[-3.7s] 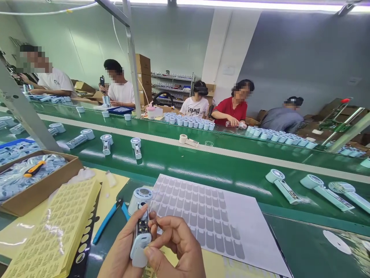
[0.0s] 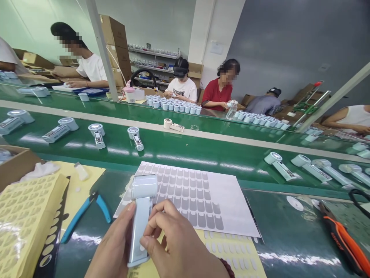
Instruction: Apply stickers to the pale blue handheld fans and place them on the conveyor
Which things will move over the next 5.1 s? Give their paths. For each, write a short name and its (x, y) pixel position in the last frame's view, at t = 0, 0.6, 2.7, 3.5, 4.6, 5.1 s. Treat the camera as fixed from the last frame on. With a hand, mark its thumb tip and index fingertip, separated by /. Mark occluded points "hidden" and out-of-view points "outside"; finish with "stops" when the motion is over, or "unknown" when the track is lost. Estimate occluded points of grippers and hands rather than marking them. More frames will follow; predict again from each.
pale blue handheld fan: (142, 216) (163, 169) (188, 150) stops
pale blue handheld fan: (135, 137) (135, 137) (121, 219) (114, 222) hidden hidden
small white oval sticker: hidden hidden (139, 219) (135, 211) hidden hidden
left hand: (134, 202)/(142, 199) (168, 178)/(164, 167) (131, 209)/(130, 207) (128, 208)/(126, 208) unknown
right hand: (146, 247)/(148, 246) (205, 183)/(203, 172) (123, 264)/(136, 226) (125, 250)/(132, 216) (150, 246)/(145, 250) (148, 248)/(144, 251)

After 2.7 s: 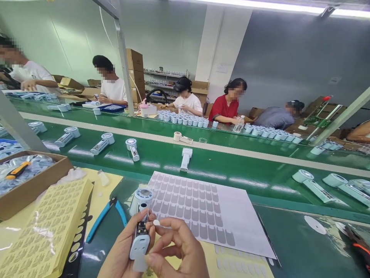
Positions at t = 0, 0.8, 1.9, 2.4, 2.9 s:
pale blue handheld fan: (141, 222) (135, 223) hidden hidden (142, 230)
small white oval sticker: (157, 222) (153, 215) hidden hidden (156, 260)
right hand: (145, 260)/(154, 228) (146, 249)/(150, 220) (162, 255)/(158, 258) (160, 257)/(157, 259) (158, 255)/(159, 260)

